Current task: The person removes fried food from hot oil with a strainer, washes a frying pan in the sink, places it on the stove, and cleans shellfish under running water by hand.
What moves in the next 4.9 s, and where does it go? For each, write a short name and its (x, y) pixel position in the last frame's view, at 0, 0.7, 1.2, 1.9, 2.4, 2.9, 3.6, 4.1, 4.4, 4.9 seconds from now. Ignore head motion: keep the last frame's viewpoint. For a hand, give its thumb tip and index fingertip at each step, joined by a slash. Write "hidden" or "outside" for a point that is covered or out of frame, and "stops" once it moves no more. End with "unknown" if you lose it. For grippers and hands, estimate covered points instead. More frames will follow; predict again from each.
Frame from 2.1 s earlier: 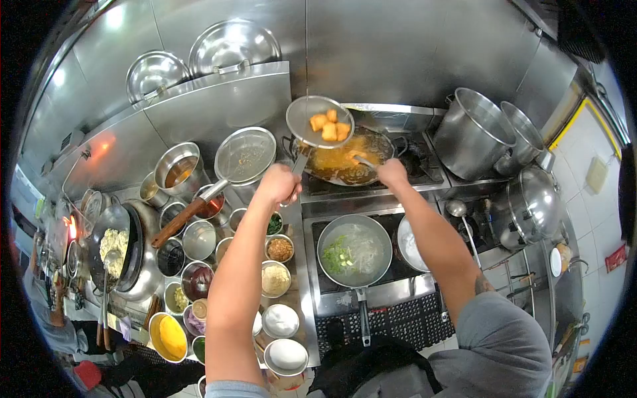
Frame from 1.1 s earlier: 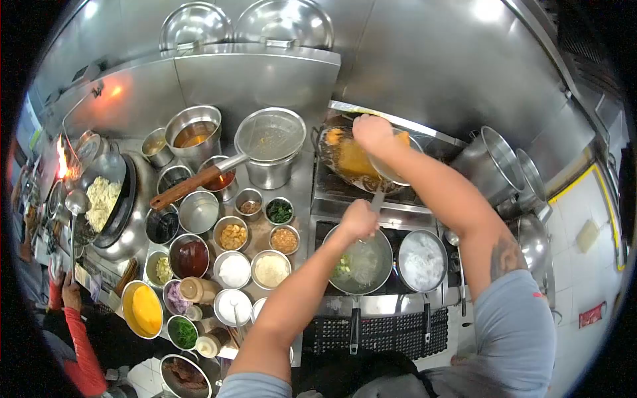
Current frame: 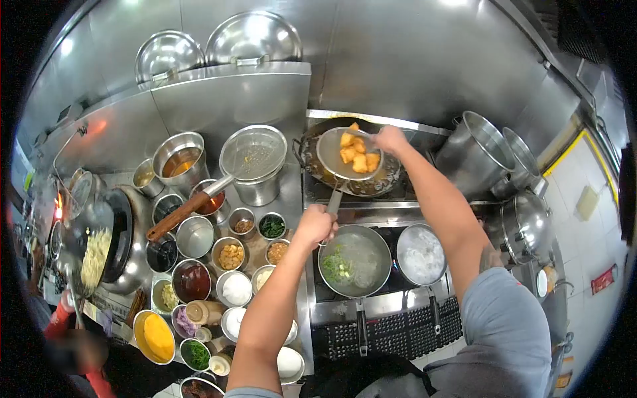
mesh strainer with metal handle: (349, 156) (371, 163) hidden hidden hidden hidden (382, 179) (387, 181) (488, 237) outside
metal tongs: (364, 134) (446, 235) (372, 376) hidden hidden hidden hidden hidden hidden hidden
steel mixing bowl: hidden hidden hidden hidden hidden hidden hidden outside (472, 393) outside
left hand: (337, 215)/(336, 222) (346, 209)/(347, 220) (322, 189)/(325, 198) (454, 353)/(451, 341) (442, 346)/(438, 336) (416, 306)/(412, 296) (337, 209)/(338, 216) (337, 230)/(336, 237) (367, 319)/(368, 312) outside
right hand: (374, 140)/(382, 144) (458, 246)/(448, 254) (394, 381)/(389, 380) unknown

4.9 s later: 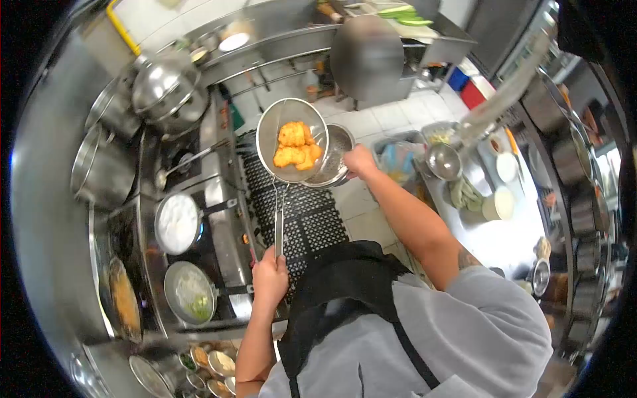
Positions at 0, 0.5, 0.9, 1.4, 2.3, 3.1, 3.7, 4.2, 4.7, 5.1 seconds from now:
mesh strainer with metal handle: (292, 144) (355, 138) (347, 126) (306, 161) (244, 165) (109, 326) (129, 328) (126, 320) (116, 338) (148, 382)
steel mixing bowl: (332, 156) (371, 156) (411, 155) (501, 163) (485, 169) hidden hidden hidden hidden hidden
left hand: (281, 257)/(278, 249) (311, 235)/(309, 222) (311, 232)/(315, 232) (286, 245)/(288, 242) (245, 303)/(248, 300) (142, 390)/(146, 392) (139, 389)/(138, 388) (131, 383)/(132, 382) (151, 391)/(154, 392) (180, 396)/outside
right hand: (347, 160)/(349, 161) (383, 165)/(383, 166) (421, 174)/(422, 172) (497, 188)/(494, 186) (469, 171)/(474, 171) (330, 156)/(330, 151) (312, 153)/(314, 148) (321, 154)/(323, 149) (313, 155)/(315, 151) (296, 159)/(297, 155)

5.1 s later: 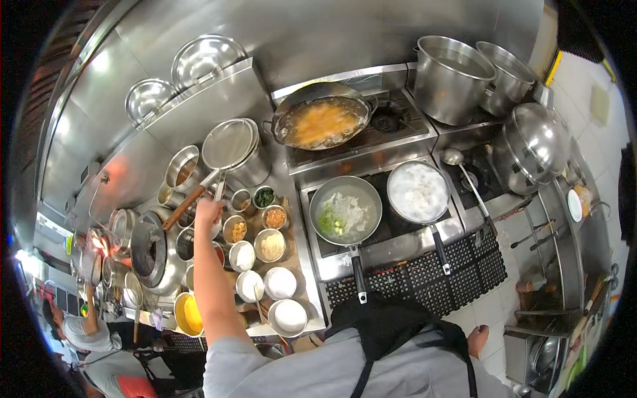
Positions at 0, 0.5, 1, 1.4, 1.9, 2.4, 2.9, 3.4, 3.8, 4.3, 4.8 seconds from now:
wooden chopsticks: (285, 344) (285, 344) (267, 359) (250, 374) (306, 139) (305, 124) (302, 125) (299, 122) (301, 124) (301, 126) (304, 117)
left hand: (223, 204)/(221, 208) (213, 268)/(209, 265) (283, 334)/(284, 334) outside/(243, 394) (282, 143)/(279, 145) (284, 120)/(283, 120) (283, 118)/(284, 118) (281, 118)/(280, 119) (283, 120)/(282, 119) (285, 120)/(284, 120) (289, 111)/(287, 112)
right hand: (479, 328)/(482, 327) (479, 301)/(482, 300) (486, 276)/(488, 274) (488, 295)/(489, 294) (493, 313)/(494, 313) (468, 365)/(469, 367) (472, 344)/(474, 345) (467, 351)/(468, 353) (467, 349)/(469, 351) (466, 351)/(468, 353) (469, 346)/(471, 349)

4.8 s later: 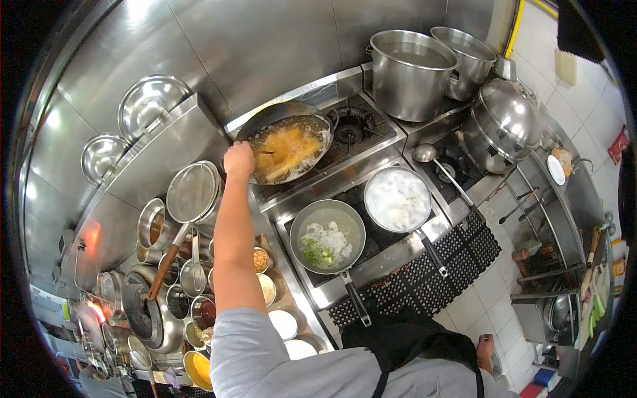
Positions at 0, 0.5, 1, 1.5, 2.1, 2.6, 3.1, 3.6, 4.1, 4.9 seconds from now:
wooden chopsticks: (263, 152) (268, 150) (268, 154) (253, 159) (255, 158) (256, 158) (249, 186) outside hidden hidden
left hand: (245, 150)/(243, 150) (253, 149)/(251, 149) (254, 151)/(253, 151) (239, 154)/(235, 156) (250, 163)/(247, 162) (248, 162)/(247, 165) (250, 208)/(254, 207) outside (299, 372)/(295, 370) (447, 275)/(441, 276)
right hand: (482, 335)/(484, 336) (480, 336)/(481, 337) (480, 337)/(484, 337) (478, 338)/(481, 339) (482, 335)/(483, 336) (480, 334)/(482, 334) (478, 296)/(479, 297) (482, 266)/(482, 265) (487, 281)/(487, 280) (582, 134)/(580, 134)

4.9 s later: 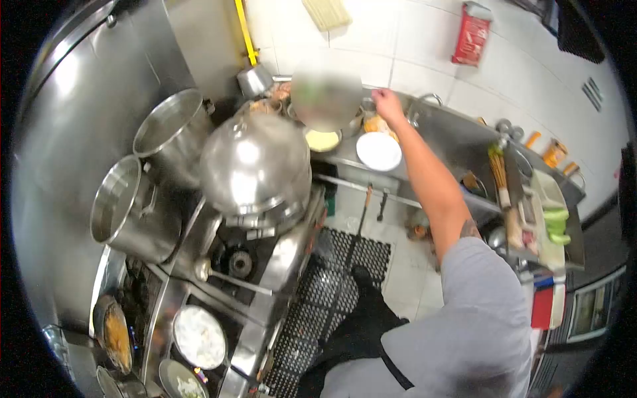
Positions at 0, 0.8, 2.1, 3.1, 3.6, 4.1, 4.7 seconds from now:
frying pan with black handle: (200, 337) (200, 337) (202, 337) (231, 330) (386, 204) (449, 160) (452, 169)
left hand: (288, 373)/(286, 374) (344, 379)/(338, 381) (249, 365)/(244, 378) outside (406, 271)/(397, 270) (449, 191)/(442, 190) (453, 203)/(449, 205)
right hand: (374, 92)/(374, 93) (361, 20)/(360, 18) (420, 144)/(421, 150) (433, 255)/(431, 260) (470, 275)/(473, 278) (486, 239)/(486, 240) (493, 247)/(494, 252)

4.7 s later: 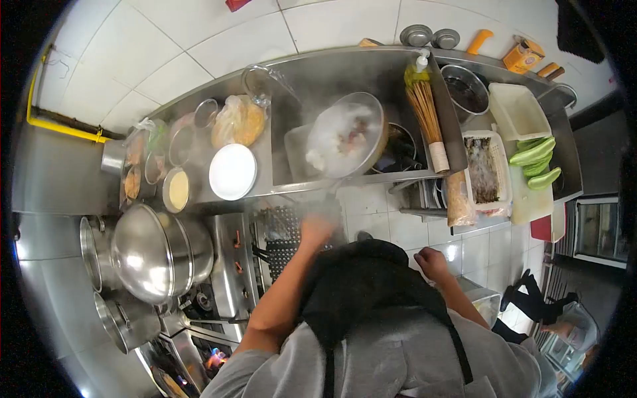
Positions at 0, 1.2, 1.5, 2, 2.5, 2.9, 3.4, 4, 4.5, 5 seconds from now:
frying pan with black handle: (346, 136) (316, 126) (328, 127) (316, 124) (327, 120) (326, 123) (318, 121) (327, 120) (327, 118) (319, 125)
dark green scouring pad: (400, 148) (400, 148) (400, 148) (387, 115) (303, 123) (300, 111) (325, 153) (348, 138) (301, 127) hidden
left hand: (332, 224)/(329, 225) (286, 204)/(282, 202) (290, 196)/(282, 194) (277, 183)/(272, 175) (282, 157)/(281, 156) (274, 136)/(274, 137) (269, 146)/(268, 147) (275, 149)/(275, 147) (276, 151)/(275, 149) (279, 163)/(275, 161)
right hand: (416, 256)/(421, 258) (402, 258)/(406, 261) (411, 183)/(413, 184) (387, 120)/(389, 119) (296, 121)/(300, 126) (297, 103)/(300, 107) (328, 154)/(327, 154) (353, 141)/(355, 143) (302, 132)/(306, 131) (306, 106)/(303, 104)

